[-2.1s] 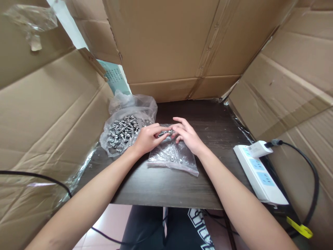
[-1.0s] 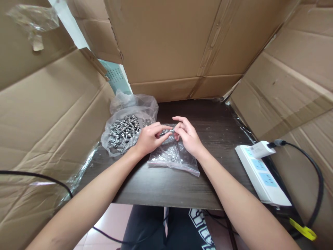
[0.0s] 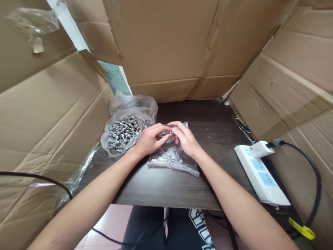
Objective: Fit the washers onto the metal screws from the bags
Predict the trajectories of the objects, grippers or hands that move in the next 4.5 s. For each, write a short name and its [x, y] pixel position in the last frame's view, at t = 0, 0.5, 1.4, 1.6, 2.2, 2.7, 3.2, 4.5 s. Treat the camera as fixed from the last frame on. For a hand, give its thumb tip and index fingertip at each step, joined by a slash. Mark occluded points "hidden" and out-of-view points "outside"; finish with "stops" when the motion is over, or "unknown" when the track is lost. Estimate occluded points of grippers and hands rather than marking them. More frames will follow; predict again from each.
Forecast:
right hand: [172, 130]/[168, 126] [169, 131]/[170, 122] [172, 129]/[169, 125] [170, 131]/[169, 123] [170, 130]/[168, 125] [172, 127]/[170, 123] [169, 131]/[169, 124] [173, 132]/[175, 139]

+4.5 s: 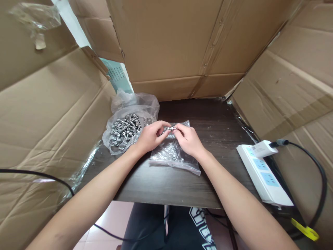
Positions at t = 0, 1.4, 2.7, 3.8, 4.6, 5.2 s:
metal screw: [169, 128] [163, 132] hidden hidden hidden hidden
left hand: [169, 131]/[170, 128] [167, 133]/[165, 135] [168, 125]/[163, 123] [173, 128]/[168, 126] stops
right hand: [174, 130]/[176, 137] [185, 131]/[189, 127] [168, 141]/[167, 145] [167, 144]/[168, 148] stops

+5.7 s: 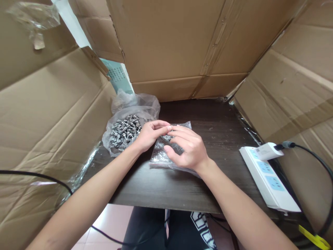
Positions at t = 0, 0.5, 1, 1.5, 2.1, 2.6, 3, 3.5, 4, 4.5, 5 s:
right hand: [166, 145]/[168, 146] [164, 146]/[165, 145] [163, 146]/[165, 145] [165, 146]/[165, 147] [163, 145]/[164, 145] [163, 147]/[163, 145] [162, 144]/[163, 143] [167, 139]/[166, 144] [174, 133]/[172, 145] [173, 136]/[172, 147] [171, 138]/[169, 146]

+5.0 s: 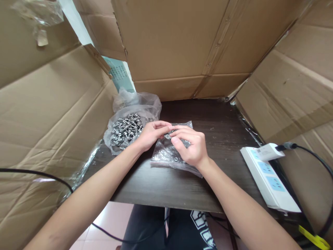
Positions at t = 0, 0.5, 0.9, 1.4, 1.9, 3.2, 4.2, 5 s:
left hand: [175, 128]/[173, 127] [175, 130]/[172, 131] [176, 131]/[173, 133] [176, 127]/[173, 131] [172, 121]/[168, 129] [171, 135]/[175, 130] [173, 136]/[174, 132] [175, 134]/[177, 129]
right hand: [173, 137]/[171, 145] [169, 142]/[172, 149] [172, 139]/[171, 146] [180, 132]/[175, 143] [176, 139]/[173, 138] [175, 132]/[174, 135] [176, 129]/[179, 138] [179, 128]/[180, 137]

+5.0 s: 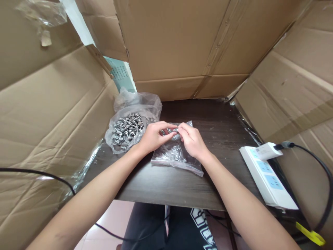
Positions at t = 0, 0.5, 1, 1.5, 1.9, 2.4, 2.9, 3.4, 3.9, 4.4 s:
left hand: [175, 133]/[177, 128] [174, 131]/[175, 126] [173, 128]/[173, 122] [172, 127]/[172, 122] [173, 129]/[175, 124] [174, 131]/[178, 127] [174, 133]/[178, 128] [175, 134]/[179, 128] [176, 133]/[181, 127] [174, 133]/[178, 128]
right hand: [179, 127]/[181, 136] [179, 131]/[175, 128] [183, 130]/[175, 126] [182, 130]/[175, 128] [179, 126]/[177, 131] [178, 128]/[178, 134] [178, 126]/[180, 137] stops

